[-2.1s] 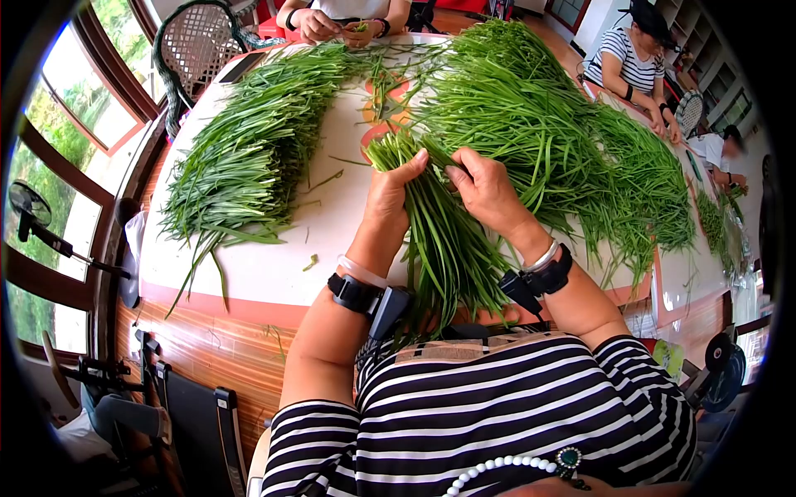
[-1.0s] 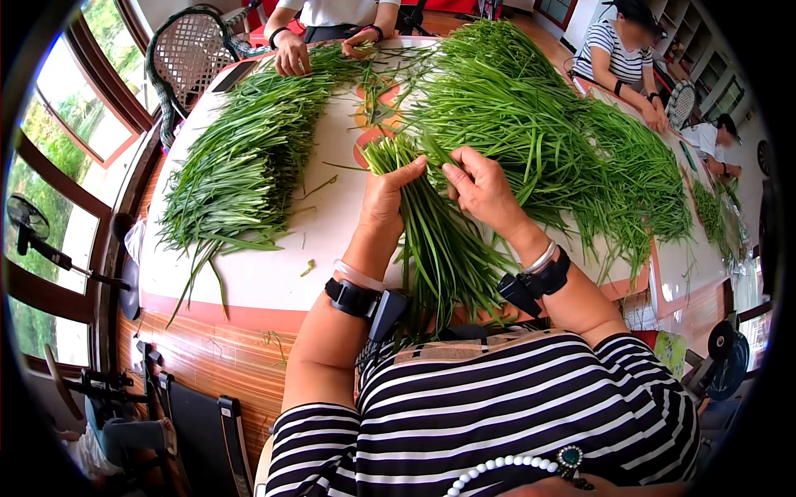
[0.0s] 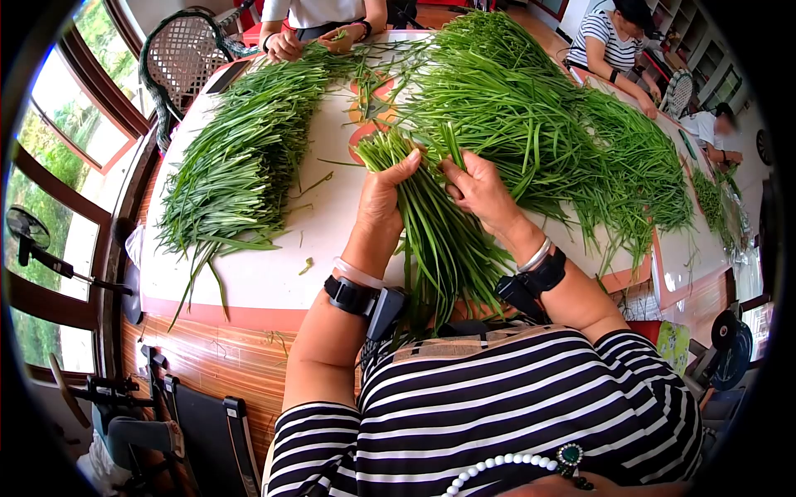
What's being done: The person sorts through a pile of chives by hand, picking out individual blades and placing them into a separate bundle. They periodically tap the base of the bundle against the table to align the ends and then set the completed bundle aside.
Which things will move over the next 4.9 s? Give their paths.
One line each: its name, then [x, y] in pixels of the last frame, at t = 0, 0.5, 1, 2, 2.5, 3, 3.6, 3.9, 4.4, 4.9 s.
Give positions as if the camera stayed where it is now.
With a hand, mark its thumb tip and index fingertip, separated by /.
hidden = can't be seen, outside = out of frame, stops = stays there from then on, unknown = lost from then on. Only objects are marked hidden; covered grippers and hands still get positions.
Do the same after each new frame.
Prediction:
bundle of chives: [428, 219] [432, 219] [433, 220] [474, 228] [438, 214] [435, 217] [435, 217] [406, 202] [429, 216] [425, 211]
single chive blade: [454, 149] [438, 151] hidden hidden hidden hidden hidden hidden hidden hidden
single chive blade: hidden hidden hidden hidden hidden [537, 137] [459, 190] [498, 186] [457, 186] hidden
left hand: [415, 153]/[417, 143] [430, 157]/[420, 144] [420, 155]/[437, 143] [493, 188]/[477, 129] [415, 136]/[418, 144] [419, 149]/[416, 162] [416, 151]/[429, 148] [338, 136]/[352, 135] [417, 157]/[426, 152] [409, 146]/[411, 160]
right hand: [443, 161]/[436, 169] [440, 163]/[449, 166] [435, 184]/[439, 175] [454, 265]/[437, 248] [518, 129]/[521, 130] [534, 108]/[536, 102] [457, 177]/[466, 169] [498, 168]/[505, 161] [425, 169]/[421, 142] [483, 90]/[484, 87]

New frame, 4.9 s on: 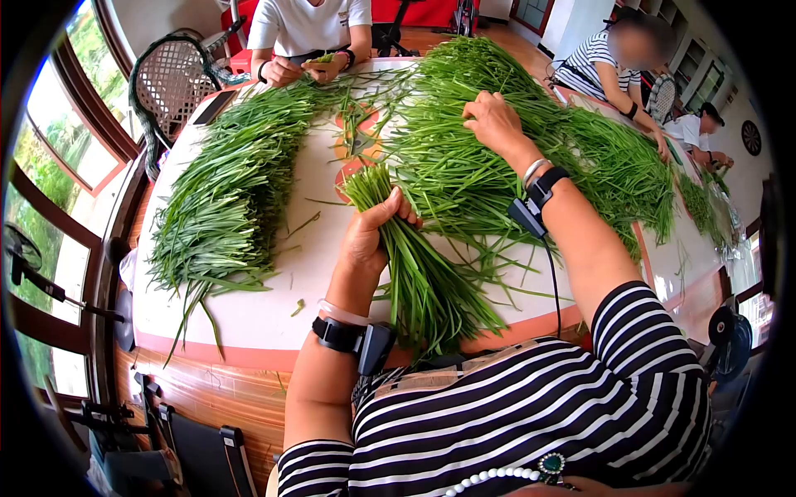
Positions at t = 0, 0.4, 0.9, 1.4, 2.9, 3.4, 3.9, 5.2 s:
bundle of chives: [413, 253] [413, 254] [412, 254] [425, 265] [411, 258] [408, 257] [413, 258] [415, 261]
single chive blade: hidden [487, 108] [430, 196] [420, 201] hidden hidden hidden hidden
left hand: [394, 190]/[398, 203] [396, 190]/[404, 188] [389, 185]/[401, 189] [400, 204]/[411, 203] [392, 192]/[405, 185] [390, 189]/[403, 184] [398, 191]/[407, 195] [393, 192]/[398, 193]
right hand: [467, 122]/[469, 118] [483, 87]/[484, 89] [450, 191]/[452, 195] [415, 214]/[407, 184] [444, 221]/[429, 215] [446, 190]/[459, 194] [441, 191]/[448, 193] [486, 187]/[484, 182]

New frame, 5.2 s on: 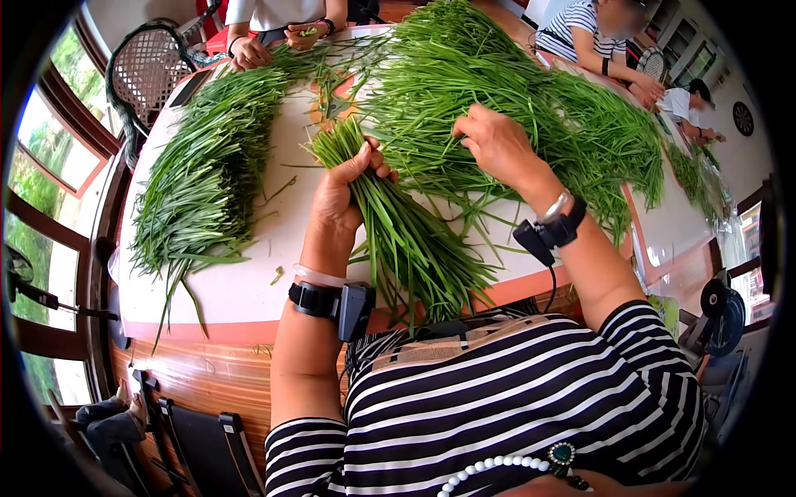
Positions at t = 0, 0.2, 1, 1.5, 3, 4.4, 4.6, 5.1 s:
bundle of chives: [392, 216] [392, 215] [392, 215] [393, 217] [405, 214] [366, 215] [369, 214] [377, 216]
left hand: [366, 145]/[372, 147] [369, 146]/[371, 152] [374, 146]/[385, 154] [375, 150]/[381, 157] [399, 156]/[393, 139] [352, 148]/[356, 143] [355, 150]/[358, 146] [376, 155]/[377, 149]
right hand: [466, 140]/[463, 136] [456, 129]/[453, 125] [455, 118]/[457, 114] [473, 107]/[476, 103] [473, 164]/[474, 185] [510, 83]/[514, 67] [490, 102]/[491, 93] [489, 123]/[492, 125]

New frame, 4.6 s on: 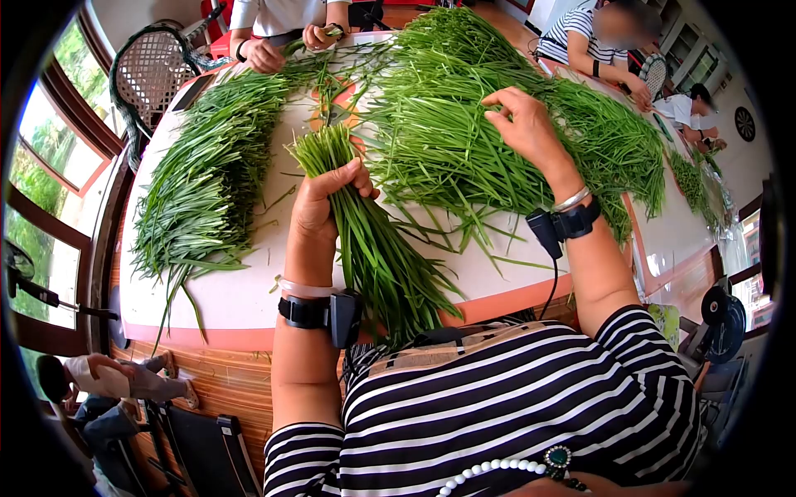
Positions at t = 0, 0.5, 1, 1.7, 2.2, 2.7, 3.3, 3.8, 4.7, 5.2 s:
bundle of chives: [367, 226] [375, 229] [394, 235] [390, 235] [389, 237] [390, 236] [387, 236] [385, 239] [398, 233] [401, 230]
single chive blade: hidden hidden hidden hidden hidden hidden [501, 114] [546, 121] [415, 166] [398, 153]
left hand: [353, 162]/[357, 158] [374, 167]/[375, 161] [393, 170]/[402, 165] [387, 169]/[388, 174] [389, 170]/[386, 174] [389, 170]/[386, 175] [391, 170]/[385, 171] [383, 165]/[380, 168] [394, 173]/[402, 149] [397, 172]/[394, 152]
right hand: [489, 113]/[491, 104] [489, 134]/[492, 136] [422, 206]/[421, 201] [469, 174]/[471, 164] [491, 140]/[490, 128] [474, 135]/[476, 129] [479, 110]/[478, 109] [546, 72]/[533, 73] [406, 145]/[398, 151] [389, 142]/[387, 141]

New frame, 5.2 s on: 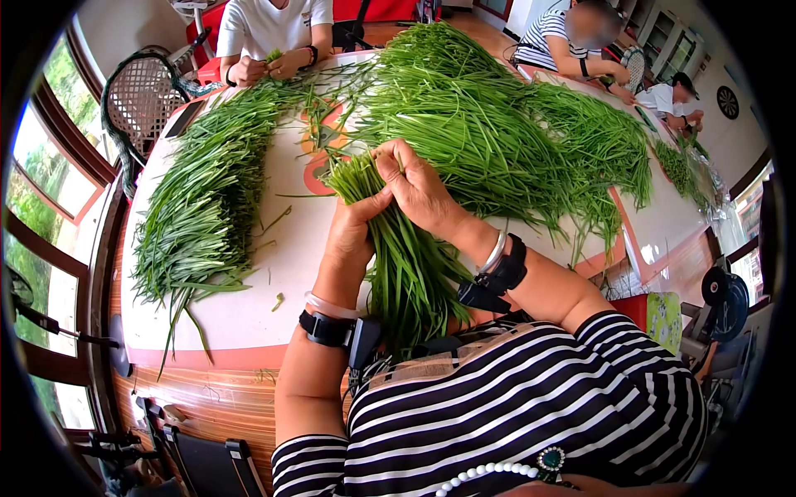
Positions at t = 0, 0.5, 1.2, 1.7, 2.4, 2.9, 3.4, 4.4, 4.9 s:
bundle of chives: [396, 241] [397, 245] [392, 243] [386, 243] [369, 240] [373, 236] [375, 237] [376, 238] [379, 243]
left hand: [388, 186]/[384, 167] [391, 198]/[391, 179] [386, 188]/[386, 187] [382, 186]/[385, 176] [348, 174]/[355, 181] [358, 179]/[362, 184] [362, 178]/[363, 179] [365, 179]/[365, 172] [375, 188]/[375, 163]
right hand: [379, 158]/[376, 158] [380, 172]/[381, 163] [501, 124]/[501, 128] [390, 178]/[388, 164] [427, 130]/[434, 125] [416, 120]/[424, 117] [425, 136]/[429, 127] [396, 136]/[400, 136] [381, 169]/[380, 161]

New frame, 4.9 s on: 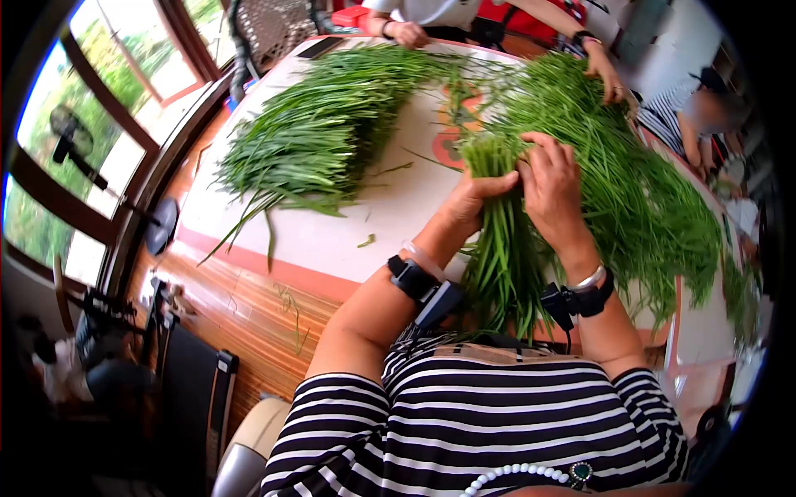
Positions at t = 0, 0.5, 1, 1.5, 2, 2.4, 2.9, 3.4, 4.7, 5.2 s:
bundle of chives: [502, 224] [523, 238] [544, 207] [378, 24] [298, 16] [328, 97] [359, 95] hidden hidden hidden
left hand: [514, 176]/[517, 157] [525, 187]/[532, 175] [529, 111]/[536, 123] outside [341, 9]/outside [372, 102]/[357, 70] [402, 87]/[381, 57] [538, 143]/[550, 142] [532, 165]/[527, 155] [523, 167]/[537, 165]
right hand: [524, 163]/[525, 157] [534, 173]/[536, 167] [538, 216]/[535, 171] [535, 220]/[533, 226] [510, 240]/[512, 238] [509, 244]/[511, 240] [518, 246]/[518, 245] [509, 256]/[510, 255] [548, 186]/[556, 179] [546, 191]/[549, 182]

